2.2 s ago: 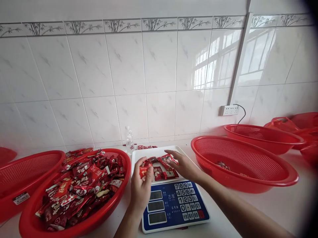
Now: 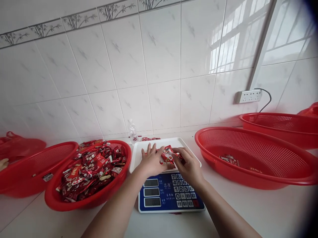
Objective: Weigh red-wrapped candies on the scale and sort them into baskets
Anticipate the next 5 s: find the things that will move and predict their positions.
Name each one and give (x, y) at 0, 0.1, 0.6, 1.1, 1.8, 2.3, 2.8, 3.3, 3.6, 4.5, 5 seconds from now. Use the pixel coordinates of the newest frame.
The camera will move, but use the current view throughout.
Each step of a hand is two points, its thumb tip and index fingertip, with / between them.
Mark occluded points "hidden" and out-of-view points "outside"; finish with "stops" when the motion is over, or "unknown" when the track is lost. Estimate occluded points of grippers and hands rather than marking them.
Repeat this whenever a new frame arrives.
bunch of red-wrapped candies: (167, 156) (168, 155) (168, 150) (169, 149) (152, 138) (59, 138) hidden hidden hidden hidden hidden
long red-wrapped candy: (181, 159) (182, 159) (186, 160) (187, 154) (181, 156) (172, 156) (159, 155) (157, 156) (160, 161) stops
few red candy packets: hidden hidden hidden hidden hidden hidden hidden hidden hidden (136, 147) (154, 157)
left hand: (173, 167)/(165, 147) (173, 168)/(167, 149) (169, 157)/(165, 151) (173, 148)/(169, 140) (154, 133)/(150, 136) (62, 136)/(56, 134) (121, 142)/(122, 138) (163, 158)/(163, 152) (134, 153)/(137, 151) (139, 148)/(137, 150) (154, 156)/(157, 151)
right hand: (174, 155)/(171, 150) (174, 154)/(171, 150) (176, 153)/(173, 150) (179, 150)/(177, 147) (176, 153)/(175, 149) (171, 155)/(172, 151) (159, 152)/(158, 150) (160, 150)/(156, 147) (160, 155)/(161, 144) (166, 156)/(163, 151) (168, 159)/(164, 158)

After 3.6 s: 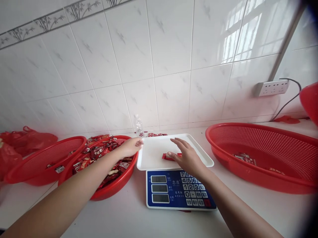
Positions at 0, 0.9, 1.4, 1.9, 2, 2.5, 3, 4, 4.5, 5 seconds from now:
few red candy packets: hidden (144, 143) (162, 153) (165, 156) stops
handful of dark red candy packets: hidden hidden hidden hidden hidden hidden (137, 131) (161, 152) (190, 142) (189, 142)
left hand: (141, 148)/(144, 146) (146, 144)/(144, 146) (161, 153)/(165, 148) (131, 145)/(134, 144) (127, 153)/(128, 150) (131, 156)/(132, 156) (139, 133)/(139, 134) (152, 127)/(154, 135) (160, 133)/(160, 136) (161, 151)/(162, 148)
right hand: (168, 152)/(169, 140) (175, 153)/(172, 147) (176, 156)/(172, 154) (174, 155)/(171, 150) (174, 155)/(170, 150) (177, 152)/(173, 149) (178, 152)/(173, 148) (166, 165)/(164, 145) (189, 140)/(186, 137) (191, 140)/(188, 136)

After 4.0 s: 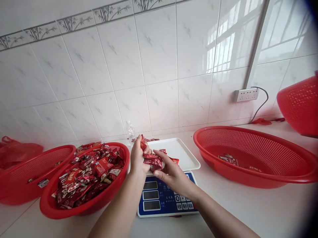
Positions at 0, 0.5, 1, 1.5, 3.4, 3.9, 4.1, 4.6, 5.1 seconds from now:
handful of dark red candy packets: (151, 157) (178, 147) (177, 147) (175, 148) (146, 141) (147, 141) (146, 139) (143, 140) (142, 140)
left hand: (141, 134)/(144, 141) (149, 139)/(150, 142) (152, 157)/(153, 153) (160, 147)/(165, 152) (141, 138)/(146, 136) (142, 138)/(146, 136) (141, 137)/(145, 135) (138, 136)/(140, 134) (136, 136)/(139, 134)
right hand: (155, 170)/(153, 150) (176, 145)/(174, 142) (178, 144)/(176, 141) (174, 149)/(174, 142) unknown

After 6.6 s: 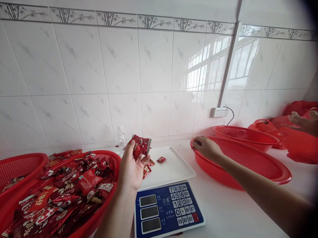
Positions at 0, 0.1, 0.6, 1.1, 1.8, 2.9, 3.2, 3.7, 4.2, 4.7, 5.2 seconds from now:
few red candy packets: (147, 166) (147, 166) (147, 166) (173, 154) (190, 147) (223, 163) stops
handful of dark red candy packets: (141, 147) (140, 147) (140, 147) (144, 148) (152, 153) (157, 169) (158, 170) (160, 171) (160, 175) stops
left hand: (135, 141)/(137, 141) (135, 142)/(136, 142) (135, 141)/(136, 141) (138, 142)/(140, 142) (155, 149)/(148, 142) (148, 169)/(146, 168) (150, 168)/(149, 172) (157, 170)/(156, 169) (133, 165)/(137, 163) (118, 183)/(116, 178) (115, 188)/(119, 174)
right hand: (192, 142)/(193, 146) (204, 145)/(206, 149) (147, 164)/(147, 154) (142, 170)/(142, 166) (189, 144)/(191, 149) (160, 170)/(161, 168) (160, 174)/(157, 167) (159, 177)/(157, 170) (155, 185)/(151, 174) stops

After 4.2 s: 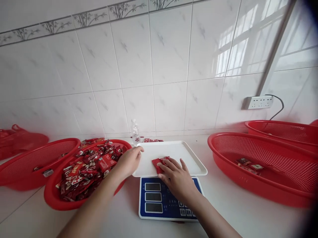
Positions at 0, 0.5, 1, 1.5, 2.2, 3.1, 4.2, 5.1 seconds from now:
few bright red candy packets: hidden hidden hidden hidden (128, 149) (166, 158) (158, 158) (158, 158)
left hand: (140, 154)/(144, 153) (129, 167)/(128, 163) (126, 171)/(131, 161) (128, 165)/(128, 165) (125, 146)/(128, 147) (167, 165)/(162, 154) (126, 167)/(128, 157) (136, 142)/(133, 139)
right hand: (159, 174)/(157, 165) (160, 174)/(157, 165) (160, 174)/(157, 165) (160, 175)/(157, 165) (161, 175)/(158, 165) (164, 170)/(163, 166) (166, 168)/(163, 161) (168, 164)/(165, 155)

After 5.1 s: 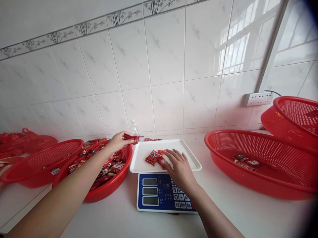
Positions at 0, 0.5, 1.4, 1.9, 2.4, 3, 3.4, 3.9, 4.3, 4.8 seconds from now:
few bright red candy packets: (153, 157) (153, 157) (153, 157) (153, 157) (153, 157) (153, 157) (153, 157) (153, 157) (153, 157) (161, 156)
handful of dark red candy packets: (131, 138) (160, 153) (141, 149) (150, 165) (138, 151) (139, 149) (145, 153) (152, 158) (160, 164) (200, 151)
left hand: (134, 140)/(132, 138) (163, 157)/(160, 152) (144, 152)/(141, 148) (152, 166)/(155, 159) (139, 152)/(136, 148) (137, 152)/(134, 147) (139, 152)/(141, 151) (150, 160)/(147, 146) (160, 171)/(155, 152) (169, 166)/(164, 148)
right hand: (164, 160)/(162, 152) (171, 157)/(165, 153) (170, 157)/(167, 156) (167, 159)/(161, 153) (172, 154)/(172, 155) (183, 148)/(181, 145) (168, 157)/(167, 157) (161, 162)/(159, 161) (156, 169)/(158, 152) (206, 142)/(204, 142)

